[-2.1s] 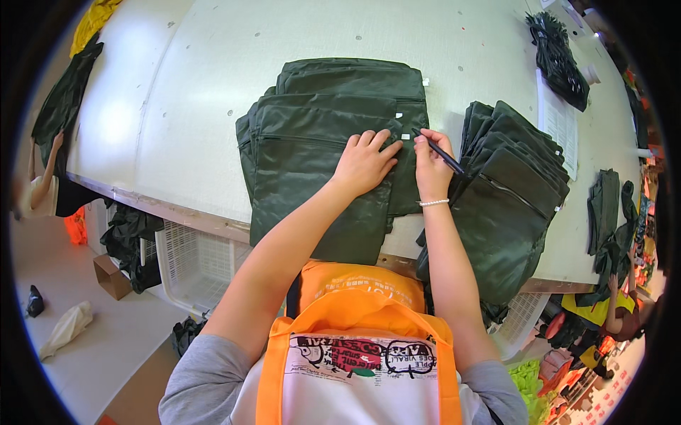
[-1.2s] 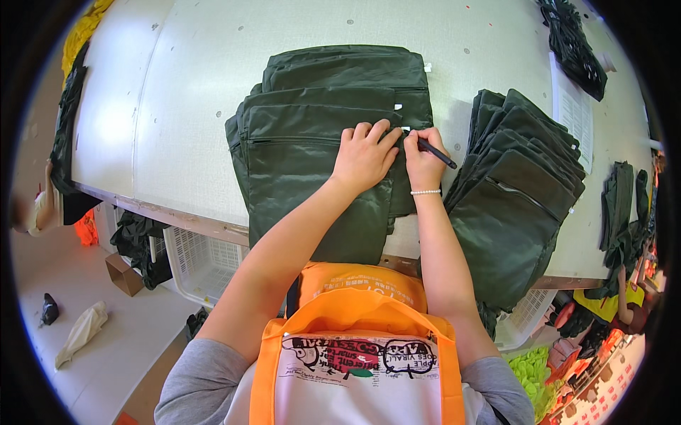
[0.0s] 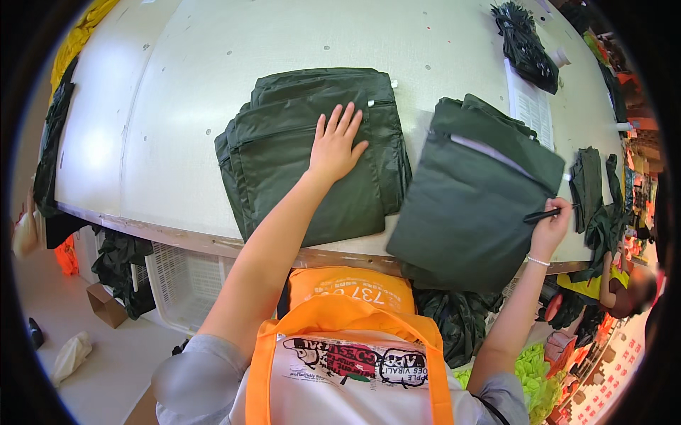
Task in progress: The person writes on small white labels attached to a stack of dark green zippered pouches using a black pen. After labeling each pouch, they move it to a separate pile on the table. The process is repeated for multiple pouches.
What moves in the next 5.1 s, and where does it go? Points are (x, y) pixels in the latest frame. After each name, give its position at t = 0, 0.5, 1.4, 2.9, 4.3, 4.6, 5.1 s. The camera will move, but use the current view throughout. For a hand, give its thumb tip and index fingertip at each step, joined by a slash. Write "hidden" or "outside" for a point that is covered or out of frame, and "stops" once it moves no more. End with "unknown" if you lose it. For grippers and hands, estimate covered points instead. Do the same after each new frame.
black pen: (547, 214) (507, 195) (396, 166) (525, 222) (537, 228) (257, 191) (154, 181)
stack of dark green pouches: (484, 133) (484, 133) (484, 133) (476, 193) (468, 138) (168, 125) (164, 183)
dark green zippered pouch: (476, 202) (466, 208) (469, 217) hidden hidden hidden hidden
dark green zippered pouch: (309, 170) (296, 197) (296, 196) (473, 218) hidden hidden hidden
left hand: (364, 143)/(359, 112) (361, 185)/(360, 156) (361, 170)/(363, 152) (443, 202)/(412, 174) (339, 148)/(336, 116) (79, 158)/(92, 142) (128, 173)/(136, 163)
right hand: (549, 198)/(552, 201) (515, 171)/(520, 159) (375, 151)/(380, 156) (519, 210)/(530, 214) (526, 207)/(543, 207) (203, 176)/(266, 150) (144, 189)/(161, 146)

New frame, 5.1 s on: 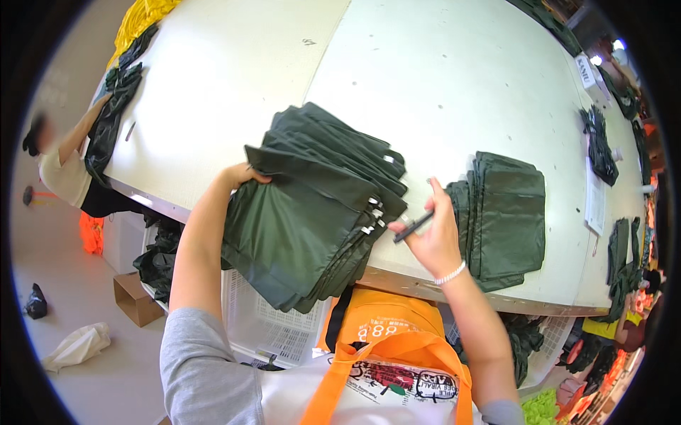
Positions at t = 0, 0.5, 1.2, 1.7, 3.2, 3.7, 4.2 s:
black pen: (415, 225) (383, 167) (282, 186) (419, 214) (540, 236) (518, 238) (514, 238)
stack of dark green pouches: (314, 207) (299, 170) (246, 153) (240, 138) stops
left hand: (269, 182)/(276, 172) (223, 125)/(188, 119) (193, 152)/(180, 150) (257, 106)/(231, 93) (492, 245)/(496, 224) (493, 239)/(497, 225) (493, 238)/(496, 224)
right hand: (390, 228)/(433, 193) (357, 179)/(389, 158) (258, 189)/(287, 180) (408, 199)/(414, 197) (530, 227)/(526, 221) (504, 226)/(506, 228) (501, 226)/(504, 228)

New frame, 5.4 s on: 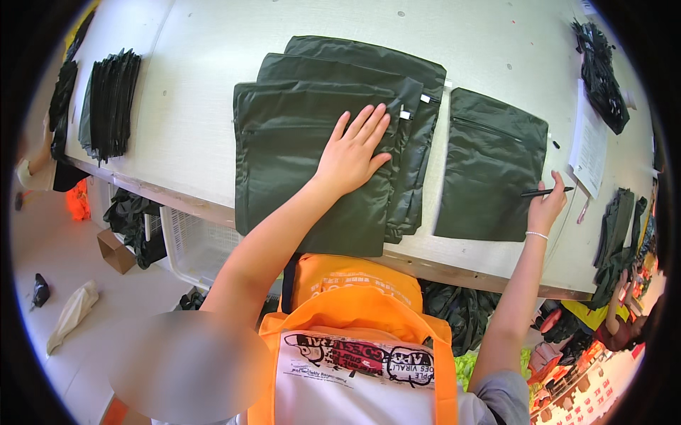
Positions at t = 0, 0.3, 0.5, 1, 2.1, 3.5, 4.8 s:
black pen: (546, 191) (455, 168) (416, 145) (411, 141) (504, 199) (404, 163) (559, 194)
dark green zippered pouch: (317, 170) (301, 179) (299, 181) (301, 182) (435, 162) (494, 167) hidden
dark green zippered pouch: hidden hidden hidden hidden (278, 175) (289, 184) (491, 177)
left hand: (387, 155)/(386, 116) (372, 152)/(365, 114) (372, 142)/(372, 115) (370, 141)/(372, 118) (347, 126)/(341, 96) (363, 159)/(368, 142) (406, 128)/(411, 96)
right hand: (542, 178)/(553, 171) (437, 141)/(436, 129) (395, 126)/(399, 120) (385, 121)/(392, 123) (503, 166)/(510, 163) (380, 144)/(386, 148) (552, 178)/(557, 177)

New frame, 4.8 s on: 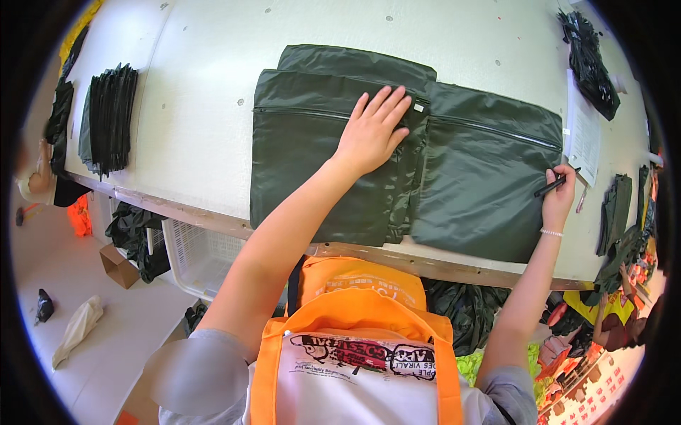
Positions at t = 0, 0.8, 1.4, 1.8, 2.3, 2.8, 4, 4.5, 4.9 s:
black pen: (554, 185) (408, 144) (407, 147) (390, 178) (555, 195) (467, 161) (408, 141) stops
dark green zippered pouch: (487, 173) (488, 158) (488, 158) (488, 158) hidden hidden hidden hidden hidden
dark green zippered pouch: (325, 159) (300, 189) (300, 189) (299, 190) (474, 172) (494, 172) stops
dark green zippered pouch: hidden (355, 104) (355, 104) (355, 104) (333, 138) (300, 183) stops
left hand: (401, 130)/(404, 99) (369, 148)/(371, 127) (367, 147)/(370, 127) (356, 144)/(354, 125) (411, 118)/(407, 83) (360, 167)/(352, 134) (365, 136)/(370, 119) (366, 136)/(372, 121) unknown
right hand: (546, 169)/(552, 168) (384, 129)/(389, 129) (382, 131)/(388, 134) (381, 153)/(382, 146) (540, 169)/(547, 171) (450, 138)/(446, 128) (382, 123)/(389, 127) stops

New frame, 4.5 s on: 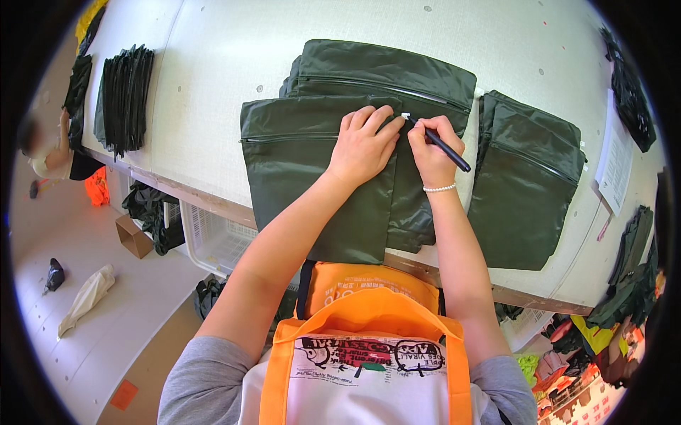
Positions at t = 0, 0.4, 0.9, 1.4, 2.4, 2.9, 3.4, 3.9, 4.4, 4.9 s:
black pen: (443, 147) (440, 146) (412, 183) (569, 234) (443, 142) (433, 145) (443, 153) (462, 201) (543, 204) (457, 145)
dark green zippered pouch: (321, 178) (321, 178) (320, 178) (495, 187) (530, 194) (530, 194) (530, 194) (530, 194) hidden hidden
dark green zippered pouch: hidden hidden hidden (352, 143) (317, 184) (318, 183) (318, 183) (404, 177) (520, 208) (529, 202)
dark green zippered pouch: hidden hidden hidden hidden hidden hidden hidden (277, 176) (322, 187) (323, 188)
right hand: (417, 124)/(423, 127) (414, 123)/(421, 128) (406, 156)/(410, 149) (559, 208)/(568, 209) (414, 124)/(419, 123) (407, 122)/(413, 128) (414, 128)/(419, 130) (481, 175)/(488, 172) (546, 179)/(548, 169) (426, 124)/(432, 127)

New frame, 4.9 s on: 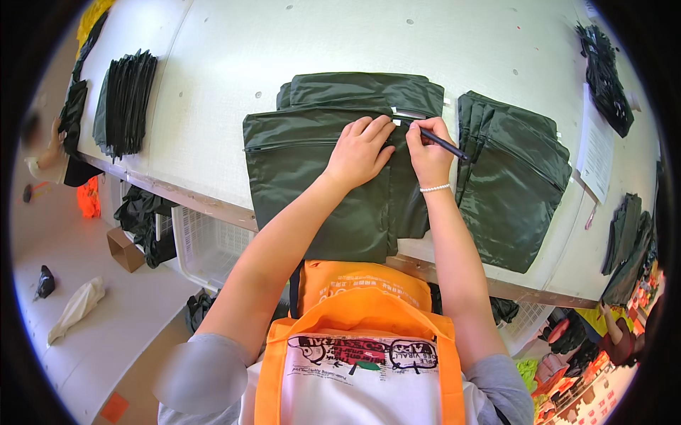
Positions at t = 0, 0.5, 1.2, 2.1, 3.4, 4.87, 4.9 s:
black pen: (441, 142) (428, 146) (406, 184) (485, 175) (396, 208) (440, 150) (435, 144)
dark green zippered pouch: (317, 183) (320, 182) (318, 179) (507, 200) (507, 200) hidden hidden
dark green zippered pouch: hidden hidden hidden (319, 193) (319, 193) (516, 195) (516, 195)
dark green zippered pouch: hidden hidden hidden (371, 119) (371, 119) (317, 187) (316, 187)
left hand: (389, 150)/(393, 125) (388, 151)/(391, 126) (379, 142)/(383, 122) (385, 180)/(388, 149) (379, 162)/(380, 141) (379, 150)/(378, 125) (380, 147)/(380, 123)
right hand: (411, 125)/(416, 127) (403, 127)/(409, 131) (401, 151)/(405, 146) (471, 157)/(469, 144) (388, 183)/(397, 175) (420, 134)/(422, 131) (412, 128)/(415, 127)

